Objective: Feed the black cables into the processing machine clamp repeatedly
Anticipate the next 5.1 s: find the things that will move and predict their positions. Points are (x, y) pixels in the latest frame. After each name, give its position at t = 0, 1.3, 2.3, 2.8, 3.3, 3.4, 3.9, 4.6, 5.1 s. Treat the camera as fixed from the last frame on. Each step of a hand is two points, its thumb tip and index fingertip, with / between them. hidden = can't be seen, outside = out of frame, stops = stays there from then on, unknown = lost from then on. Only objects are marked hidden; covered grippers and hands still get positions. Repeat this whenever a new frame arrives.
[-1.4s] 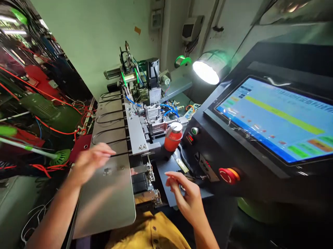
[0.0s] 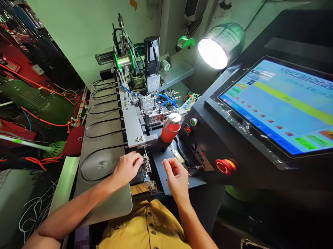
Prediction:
black cable: (82, 168) (76, 162) (84, 149) stops
black cable: hidden hidden hidden hidden (63, 192) (40, 201) (72, 184) (68, 189) (66, 182)
left hand: (141, 158)/(142, 164) (143, 163)/(147, 161) (75, 144)/(80, 146) (81, 161)/(78, 161) (63, 139)/(67, 138) (92, 141)/(98, 139) (150, 173)/(149, 181) (149, 167)/(148, 174) (142, 158)/(142, 166)
right hand: (164, 160)/(163, 166) (152, 155)/(153, 163) unknown

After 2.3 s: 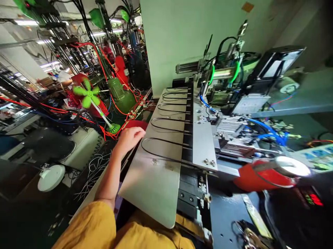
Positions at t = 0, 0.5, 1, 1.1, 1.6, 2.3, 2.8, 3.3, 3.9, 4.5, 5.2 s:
black cable: hidden hidden (123, 164) (120, 163) (144, 167) (139, 168) (136, 161) (133, 160) (135, 161) (135, 159) (138, 148)
left hand: (144, 135)/(145, 137) (133, 147)/(131, 146) (138, 127)/(138, 127) (164, 140)/(165, 140) (221, 216)/(213, 222) (217, 205)/(211, 212) (206, 188)/(201, 195) (203, 186)/(199, 192) (203, 190)/(209, 192) (193, 185)/(191, 186) (150, 150)/(147, 155)

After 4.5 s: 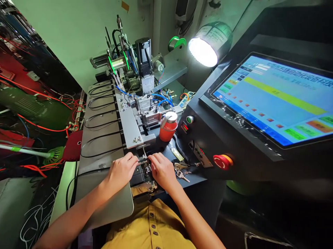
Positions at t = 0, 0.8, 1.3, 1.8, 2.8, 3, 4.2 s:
black cable: (69, 183) (72, 167) hidden hidden (89, 176) (86, 178) (78, 168)
left hand: (136, 162)/(137, 164) (88, 160)/(89, 166) unknown
right hand: (154, 161)/(147, 159) (172, 171)/(168, 167) (167, 171)/(163, 168) (164, 171)/(159, 170) (155, 169)/(153, 175) (157, 165)/(156, 171) (148, 155)/(151, 162)

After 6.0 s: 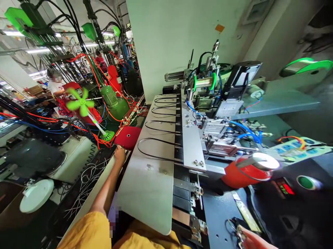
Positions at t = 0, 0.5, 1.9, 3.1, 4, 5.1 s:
black cable: hidden (100, 166) (131, 179) (127, 176) (131, 175) (127, 174)
left hand: (128, 149)/(125, 147) (118, 128)/(120, 126) (200, 191)/(196, 197) (196, 189)/(194, 192) (196, 192)/(203, 195) (187, 186)/(188, 189)

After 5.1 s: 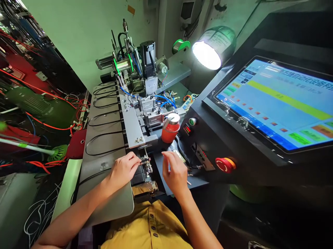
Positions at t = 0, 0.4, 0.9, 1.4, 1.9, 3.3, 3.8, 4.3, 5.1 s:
black cable: (74, 190) (79, 186) (76, 180) (74, 172) (70, 164) (84, 170) (84, 170) (85, 168) (82, 168)
left hand: (138, 162)/(140, 163) (129, 161)/(131, 161) unknown
right hand: (165, 159)/(160, 155) (181, 180)/(181, 182) (186, 189)/(189, 199) (185, 185)/(186, 195) (171, 177)/(171, 185) (166, 162)/(163, 165) (162, 162)/(161, 167) (149, 155)/(152, 163) (153, 155)/(154, 163)

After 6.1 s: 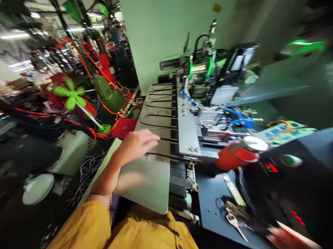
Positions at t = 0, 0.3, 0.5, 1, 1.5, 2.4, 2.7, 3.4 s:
black cable: hidden hidden hidden hidden (131, 159) (129, 157) (122, 156) (121, 158)
left hand: (154, 143)/(156, 141) (122, 141)/(120, 141) (125, 148)/(123, 146) unknown

